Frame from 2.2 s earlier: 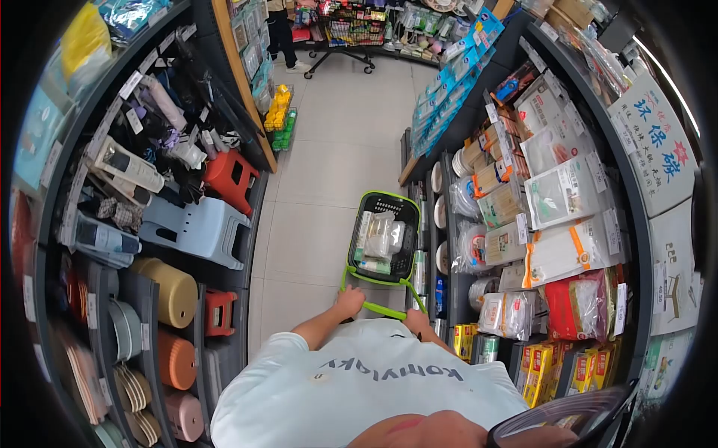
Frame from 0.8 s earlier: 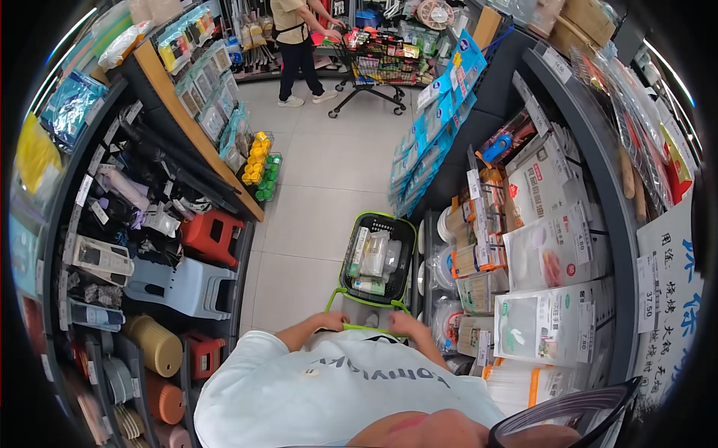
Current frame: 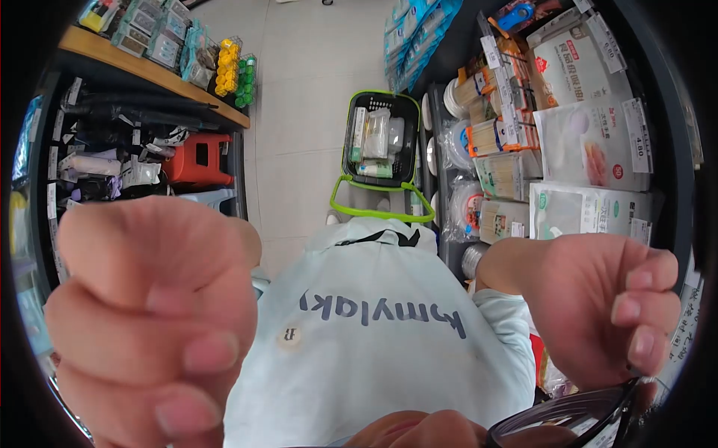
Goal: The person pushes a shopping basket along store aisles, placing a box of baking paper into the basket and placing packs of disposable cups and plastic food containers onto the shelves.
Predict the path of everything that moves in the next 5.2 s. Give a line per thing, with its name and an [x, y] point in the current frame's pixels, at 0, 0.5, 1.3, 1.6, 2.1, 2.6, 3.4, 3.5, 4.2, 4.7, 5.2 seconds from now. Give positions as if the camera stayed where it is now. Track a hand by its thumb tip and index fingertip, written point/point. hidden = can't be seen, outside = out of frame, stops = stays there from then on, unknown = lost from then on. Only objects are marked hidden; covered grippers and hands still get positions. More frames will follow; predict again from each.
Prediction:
black shopping basket with green handle: [380, 141] [380, 141] [392, 137] [391, 136] [386, 149] [364, 190] [371, 245] [377, 254] [397, 312] [381, 340] [362, 367]
left hand: [162, 438]/outside [218, 391]/[203, 393] [358, 223]/[356, 217] [358, 237]/[356, 234] [355, 248]/[351, 241] [337, 290]/[335, 279] [341, 325]/[343, 320] [348, 332]/[351, 328] [372, 377]/[369, 370] [354, 391]/[354, 386] [332, 401]/[333, 398]
right hand: [625, 387]/[642, 354] [610, 361]/[616, 313] [410, 212]/[415, 218] [409, 226]/[414, 230] [405, 235]/[410, 238] [386, 287]/[392, 287] [393, 332]/[399, 327] [401, 338]/[405, 333] [419, 368]/[421, 366] [398, 388]/[401, 386] [369, 411]/[374, 407]

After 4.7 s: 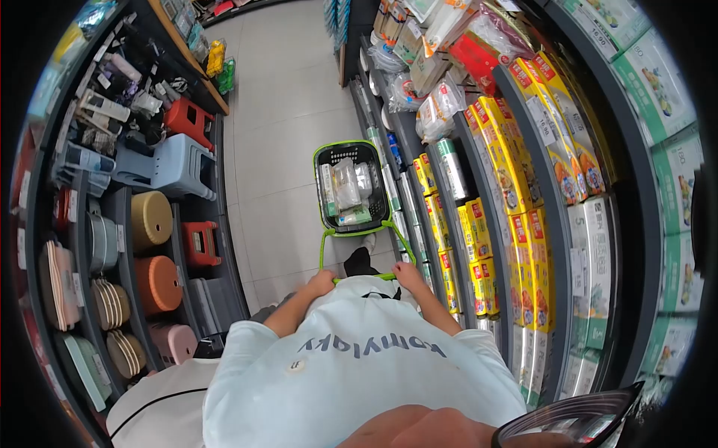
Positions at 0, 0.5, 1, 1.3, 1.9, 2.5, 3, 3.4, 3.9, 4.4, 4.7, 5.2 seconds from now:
black shopping basket with green handle: [351, 187] [343, 213] [353, 239] [366, 259] [374, 287] [380, 295] [380, 295] [377, 291] [375, 284] [369, 267] stops
left hand: [334, 285]/[334, 282] [308, 315]/[309, 311] [348, 345]/[349, 339] [372, 367]/[377, 361] [378, 380]/[378, 374] [391, 384]/[395, 371] [417, 375]/[411, 373] [403, 369]/[397, 365] [393, 367]/[388, 365] [391, 363]/[383, 363] [411, 355]/[402, 351] [528, 382]/[542, 366]
right hand: [393, 267]/[397, 268] [361, 313]/[369, 312] [400, 337]/[406, 335] [422, 346]/[427, 345] [423, 360]/[426, 359] [423, 375]/[427, 369] [481, 385]/[491, 375] [435, 355]/[444, 352] [427, 349]/[424, 348] [425, 347]/[431, 343] [501, 405]/[508, 389] [561, 441]/[574, 443]

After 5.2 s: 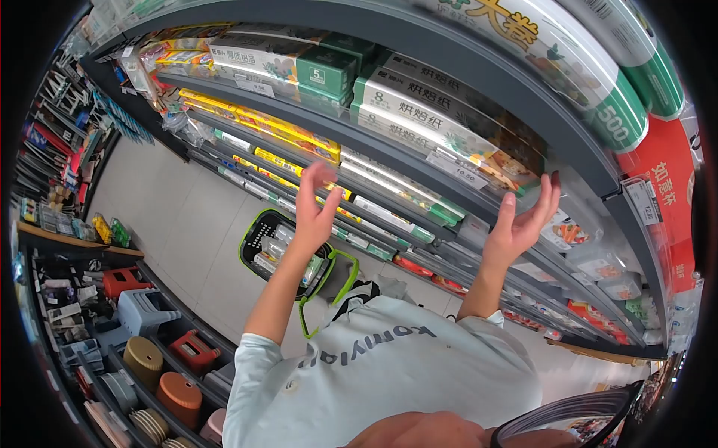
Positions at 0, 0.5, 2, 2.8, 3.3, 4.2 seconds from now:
box of baking paper: [447, 139] [446, 132] [327, 277] [334, 249] [419, 330] [419, 330]
left hand: [339, 189]/[325, 162] [368, 131]/[347, 93] [297, 304]/[299, 302] [329, 325]/[324, 323] [330, 328]/[324, 325] [364, 347]/[353, 346]
right hand: [516, 194]/[546, 175] [515, 182]/[544, 167] [326, 279]/[327, 277] [317, 263]/[324, 264] [345, 297]/[350, 292] [386, 314]/[382, 306]

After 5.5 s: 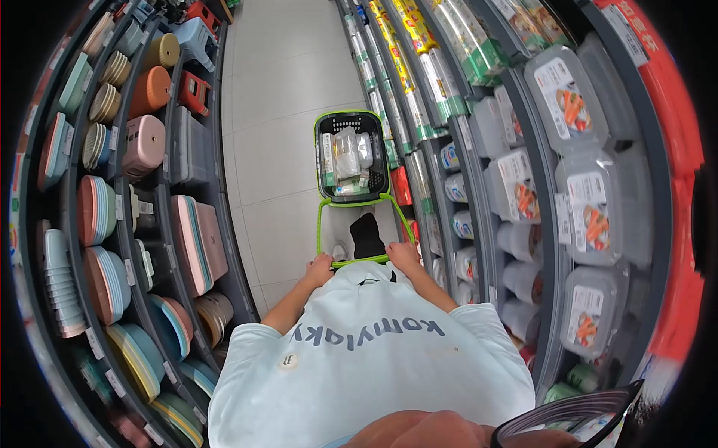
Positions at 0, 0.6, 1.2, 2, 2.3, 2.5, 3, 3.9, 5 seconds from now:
black shopping basket with green handle: [351, 157] [350, 199] [354, 221] [348, 212] stops
clear plastic food container: [365, 150] [365, 150] [365, 150] [348, 179] [344, 179] [342, 177] [354, 170] [522, 337] [539, 380]
left hand: [330, 271]/[334, 265] [326, 278]/[327, 277] [372, 286]/[370, 286] [339, 257]/[339, 254] [337, 260]/[336, 258] [338, 259]/[338, 257] [341, 232]/[339, 230] [469, 343]/[466, 276] [485, 357]/[491, 321]
right hand: [387, 250]/[393, 253] [379, 286]/[383, 285] [388, 306]/[396, 307] [357, 215]/[371, 210] [356, 209]/[370, 200] [352, 205]/[369, 197] [374, 226]/[390, 206] [494, 335]/[521, 335] [529, 388]/[551, 367]

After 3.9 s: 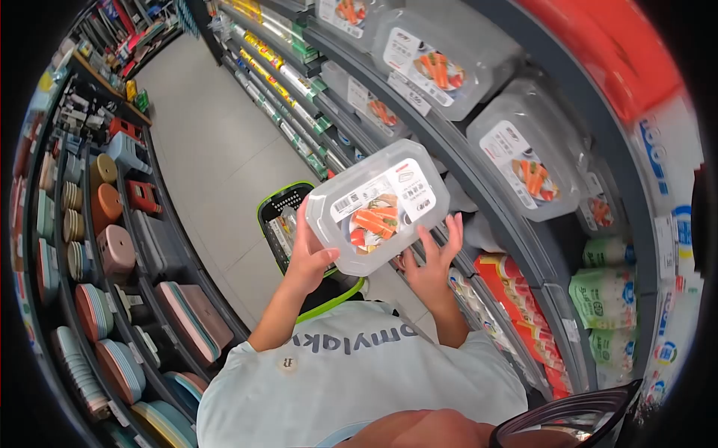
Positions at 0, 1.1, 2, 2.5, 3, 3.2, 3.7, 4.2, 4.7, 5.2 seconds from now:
black shopping basket with green handle: [301, 233] [301, 233] [301, 233] [301, 233] [304, 234] [302, 234] [301, 233] [298, 229] [296, 225] [292, 219]
clear plastic food container: [377, 208] [469, 257] [593, 245] [591, 233] [587, 224] [588, 222] [591, 226] [591, 226] [591, 226] hidden
left hand: [336, 252]/[316, 195] [412, 275]/[402, 235] [423, 315]/[432, 299] [412, 314]/[418, 297] [343, 302]/[341, 275] [343, 307]/[338, 283] [350, 314]/[349, 306] [349, 316]/[342, 308] [341, 305]/[333, 295] [303, 257]/[300, 260]
right hand: [413, 247]/[426, 224] [499, 286]/[521, 248] [595, 274]/[623, 267] [584, 259]/[606, 248] [563, 243]/[590, 225] [568, 244]/[596, 230] [364, 289]/[362, 273] [366, 299]/[362, 297] [364, 286]/[359, 284] [340, 278]/[352, 272]

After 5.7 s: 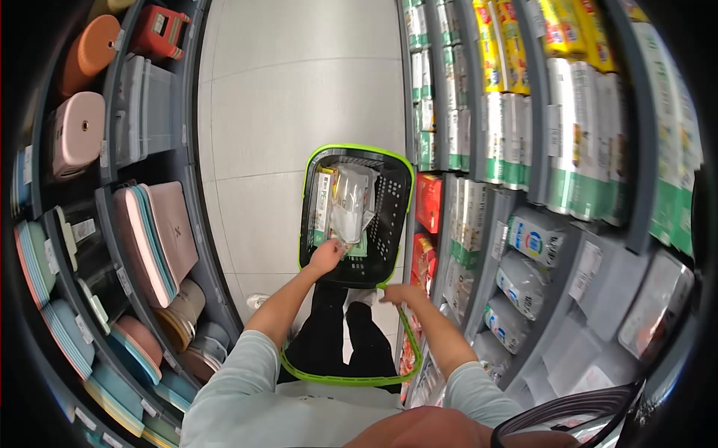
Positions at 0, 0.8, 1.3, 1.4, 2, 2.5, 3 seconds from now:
black shopping basket with green handle: [356, 215] [343, 187] [343, 188] [342, 188] [345, 190] [353, 200] [356, 228]
clear plastic food container: hidden hidden hidden hidden hidden [362, 207] [382, 259]
left hand: [342, 250]/[337, 248] [316, 185]/[305, 166] [318, 186]/[306, 170] [318, 186]/[306, 170] [318, 184]/[307, 170] [320, 185]/[307, 169] [343, 309]/[328, 285]
right hand: [378, 303]/[388, 301] [367, 201]/[372, 191] [357, 181]/[357, 170] [357, 181]/[356, 168] [362, 192]/[361, 182] [368, 210]/[366, 197] [393, 272]/[418, 251]

